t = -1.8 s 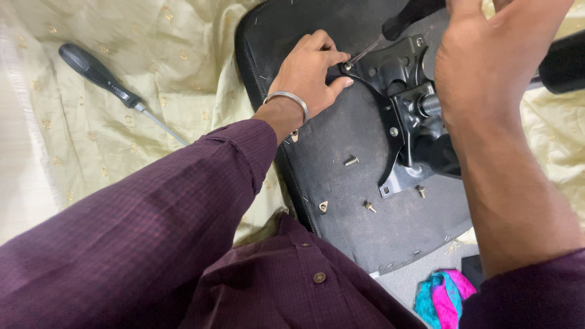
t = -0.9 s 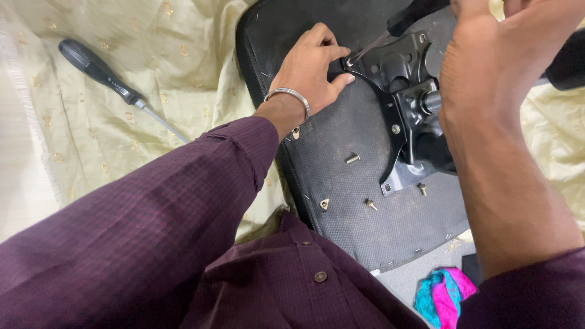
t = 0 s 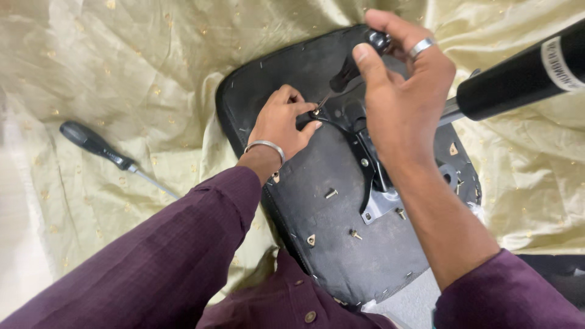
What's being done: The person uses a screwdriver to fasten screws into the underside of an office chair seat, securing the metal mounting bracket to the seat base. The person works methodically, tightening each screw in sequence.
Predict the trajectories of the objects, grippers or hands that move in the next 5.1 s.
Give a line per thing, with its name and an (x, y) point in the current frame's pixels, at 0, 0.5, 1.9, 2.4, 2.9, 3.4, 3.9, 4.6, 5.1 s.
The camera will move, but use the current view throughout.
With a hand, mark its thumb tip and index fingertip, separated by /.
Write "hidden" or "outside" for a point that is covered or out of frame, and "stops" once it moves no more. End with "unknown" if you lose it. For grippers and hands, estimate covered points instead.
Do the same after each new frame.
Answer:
black-handled screwdriver: (350, 69) (357, 67) (350, 72) (351, 76) (359, 74) (360, 68) (359, 71) (364, 75) (368, 74)
right hand: (359, 54)/(372, 18) (368, 52)/(372, 17) (355, 50)/(365, 20) (360, 54)/(372, 31) (371, 44)/(379, 19) (380, 43)/(393, 3) (380, 45)/(390, 3) (377, 56)/(390, 23) (380, 55)/(396, 24)

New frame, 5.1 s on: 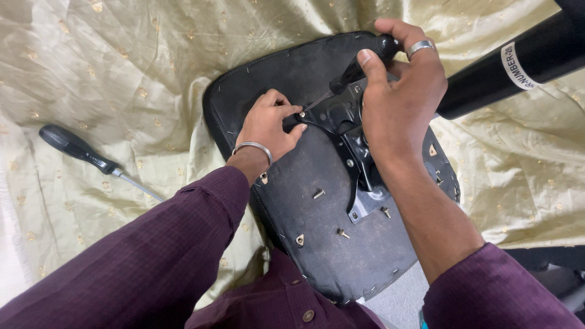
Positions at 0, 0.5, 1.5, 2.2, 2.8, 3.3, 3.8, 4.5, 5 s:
black-handled screwdriver: (353, 73) (348, 75) (333, 69) (343, 76) (339, 73) (354, 88) (355, 91) (357, 111) (358, 110)
left hand: (301, 129)/(301, 111) (303, 129)/(300, 110) (302, 128)/(301, 110) (302, 129)/(300, 110) (303, 128)/(302, 111) (301, 115)/(304, 110) (306, 114)/(301, 111) stops
right hand: (365, 55)/(379, 25) (360, 58)/(372, 28) (343, 45)/(343, 15) (353, 58)/(359, 47) (347, 54)/(356, 12) (365, 79)/(385, 56) (366, 78)/(388, 58) (368, 99)/(393, 95) (370, 99)/(395, 95)

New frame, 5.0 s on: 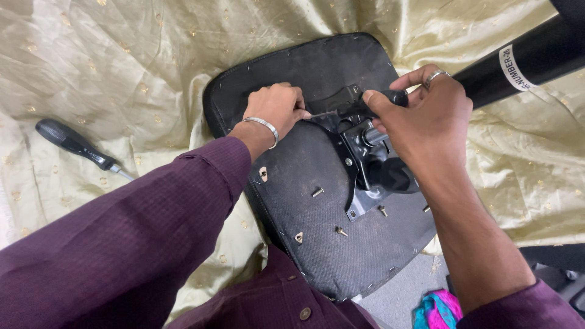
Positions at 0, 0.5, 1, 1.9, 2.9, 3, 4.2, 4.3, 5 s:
black-handled screwdriver: (359, 107) (357, 104) (351, 91) (351, 89) (348, 94) (349, 94) (349, 102) stops
right hand: (372, 96)/(395, 92) (373, 93)/(394, 91) (363, 93)/(383, 75) (362, 98)/(375, 78) (356, 97)/(373, 86) (359, 99)/(375, 89) (358, 107)/(372, 97) stops

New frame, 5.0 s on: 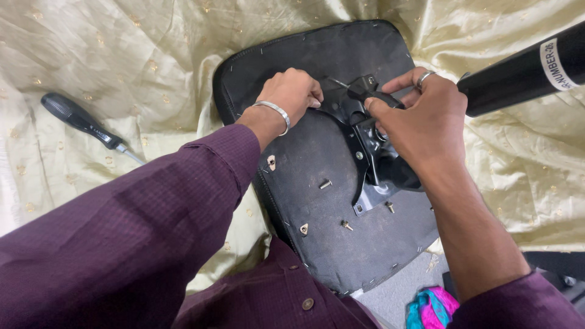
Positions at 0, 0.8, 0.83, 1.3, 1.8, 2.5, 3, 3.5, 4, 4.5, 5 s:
black-handled screwdriver: (365, 96) (365, 97) (365, 97) (365, 96) (365, 95) (376, 67) (374, 69) (374, 71) (374, 68) stops
right hand: (373, 102)/(388, 95) (372, 107)/(387, 98) (372, 106)/(387, 98) (372, 105)/(387, 98) (375, 103)/(390, 96) (397, 51)/(432, 20) (401, 70)/(413, 37) (393, 63)/(404, 27) (397, 64)/(407, 30) (397, 62)/(408, 27) (399, 59)/(410, 25)

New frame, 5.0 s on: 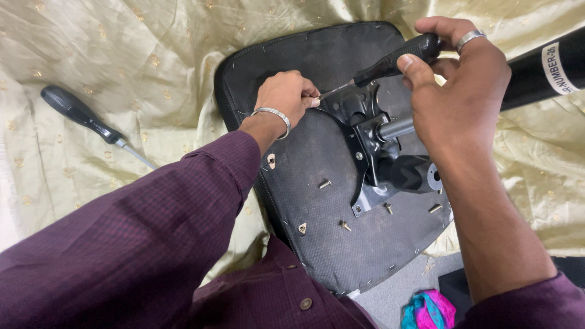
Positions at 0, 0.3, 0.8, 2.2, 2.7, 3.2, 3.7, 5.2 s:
black-handled screwdriver: (382, 68) (371, 66) (373, 63) (367, 60) (369, 53) (371, 60) (369, 61) (371, 53)
right hand: (406, 61)/(419, 27) (390, 61)/(401, 21) (390, 39)/(401, 4) (388, 34)/(406, 12) (389, 27)/outside (386, 35)/(405, 7) (382, 31)/(398, 5) (399, 29)/outside

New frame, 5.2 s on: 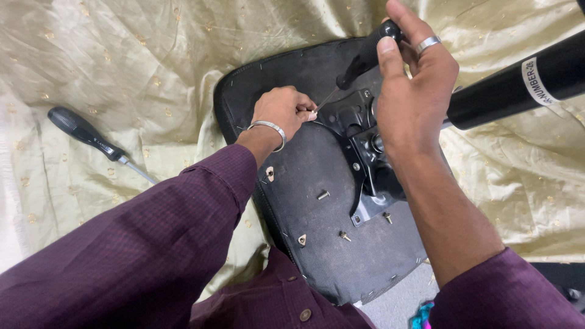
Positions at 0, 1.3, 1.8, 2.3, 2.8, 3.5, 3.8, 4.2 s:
black-handled screwdriver: (358, 66) (365, 69) (351, 103) stops
right hand: (383, 44)/(392, 6) (390, 53)/(401, 13) (368, 81)/(368, 53) (375, 82)/(372, 54) (374, 81)/(374, 55) (371, 78)/(370, 50) stops

